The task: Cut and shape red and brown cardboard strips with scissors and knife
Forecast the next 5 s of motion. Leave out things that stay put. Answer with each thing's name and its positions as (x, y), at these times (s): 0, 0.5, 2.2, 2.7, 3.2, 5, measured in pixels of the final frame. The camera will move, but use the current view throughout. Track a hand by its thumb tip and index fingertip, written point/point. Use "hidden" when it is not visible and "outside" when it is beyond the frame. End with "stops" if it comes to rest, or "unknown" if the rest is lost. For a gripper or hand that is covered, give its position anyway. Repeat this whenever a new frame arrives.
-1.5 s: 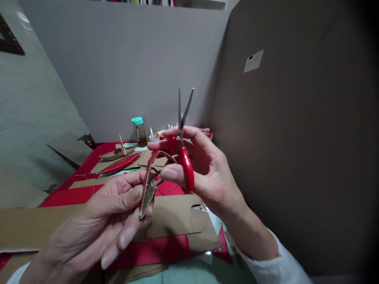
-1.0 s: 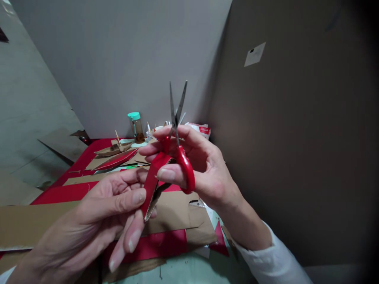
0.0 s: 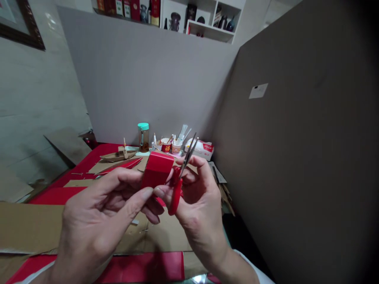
folded red and brown cardboard strip: (157, 171) (157, 177) (164, 178) (169, 175) (170, 178) (160, 172)
small red-handled scissors: (179, 175) (185, 178) (183, 174) (190, 172) (189, 176) (185, 166)
left hand: (153, 188)/(147, 182) (148, 201)/(146, 188) (133, 202)/(151, 201) (136, 204)/(153, 185) (135, 203)/(146, 202) (149, 188)/(151, 186)
right hand: (148, 194)/(177, 165) (146, 203)/(184, 176) (148, 202)/(182, 166) (155, 196)/(184, 162) (148, 200)/(182, 162) (163, 178)/(185, 163)

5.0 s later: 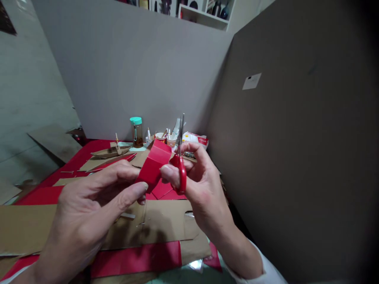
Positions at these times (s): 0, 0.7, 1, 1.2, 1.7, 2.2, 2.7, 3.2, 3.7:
folded red and brown cardboard strip: (154, 165) (122, 143) (118, 135) (100, 134) (105, 139) (99, 155) (126, 188) (132, 196) (134, 194)
small red-handled scissors: (179, 158) (154, 200) (150, 196) (150, 197) (148, 199) (178, 177) (156, 220) (154, 226) (155, 223)
left hand: (143, 182)/(144, 179) (122, 158)/(114, 151) (119, 159)/(110, 153) (113, 156)/(110, 147) (114, 152)/(110, 152) (107, 165)/(104, 165) (132, 193)/(125, 191) (135, 201)/(128, 206) (134, 203)/(128, 198)
right hand: (156, 171)/(179, 155) (117, 233)/(131, 213) (114, 225)/(116, 218) (115, 230)/(122, 227) (127, 215)/(138, 231) (168, 189)/(176, 177) (145, 229)/(144, 226) (142, 241)/(135, 248) (137, 234)/(138, 250)

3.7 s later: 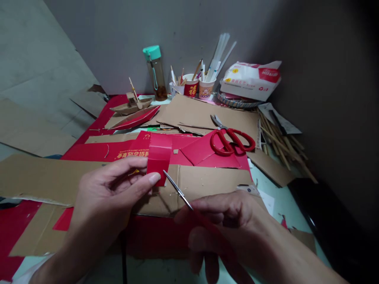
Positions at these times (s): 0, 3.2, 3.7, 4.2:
small red-handled scissors: (198, 215) (200, 163) (200, 164) (204, 161)
right hand: (168, 238)/(172, 255) (214, 170)/(214, 177) (212, 171)/(208, 175) (218, 165)/(211, 171)

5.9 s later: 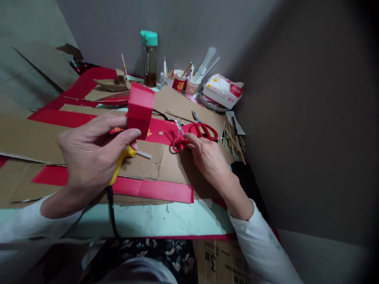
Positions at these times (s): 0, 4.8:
small red-handled scissors: (180, 138) (179, 149)
right hand: (191, 145)/(182, 142) (213, 123)/(212, 126)

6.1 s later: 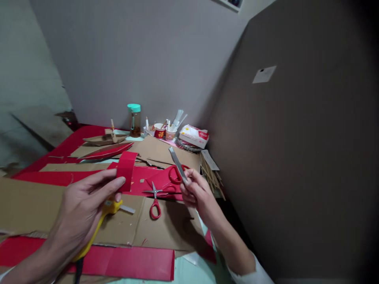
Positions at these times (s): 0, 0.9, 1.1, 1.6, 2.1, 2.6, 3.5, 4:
folded red and brown cardboard strip: (126, 170) (133, 178) (142, 194) (139, 197) (135, 204) (136, 207) (140, 201) (137, 181)
slim metal utility knife: (178, 166) (159, 197) (152, 196) (142, 199) (139, 199) (140, 201) (154, 192) (169, 199)
left hand: (129, 184)/(120, 172) (137, 186)/(127, 177) (144, 191)/(133, 179) (140, 197)/(141, 196) (140, 198)/(141, 205) (143, 201)/(144, 208) (144, 201)/(144, 193) (135, 190)/(127, 188)
right hand: (182, 173)/(182, 179) (167, 203)/(164, 207) (175, 207)/(168, 207) (153, 220)/(143, 218) (148, 216)/(153, 246) (148, 219)/(163, 242) (158, 208)/(160, 229) (170, 210)/(162, 207)

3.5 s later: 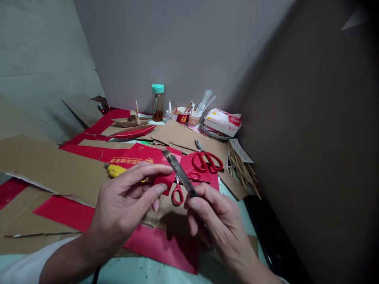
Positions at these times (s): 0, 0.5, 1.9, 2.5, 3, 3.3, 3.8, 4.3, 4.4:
folded red and brown cardboard strip: (165, 181) (162, 160) (168, 166) (168, 165) (168, 168) (168, 168) (169, 164) (165, 169) (164, 165)
slim metal utility knife: (181, 174) (199, 185) (184, 187) (185, 188) (182, 189) (181, 187) (182, 186) (180, 187) (180, 188)
left hand: (169, 183)/(170, 174) (159, 169)/(151, 166) (163, 178)/(157, 175) (163, 179)/(161, 176) (164, 179)/(163, 178) (166, 178)/(166, 179) (167, 175)/(162, 172) (165, 171)/(157, 169) (165, 172)/(156, 170)
right hand: (185, 193)/(187, 218) (200, 199)/(191, 194) (211, 203)/(189, 184) (210, 203)/(189, 184) (204, 203)/(186, 184) (205, 205)/(185, 187) (204, 199)/(187, 180) (202, 204)/(183, 182) (202, 205)/(184, 195)

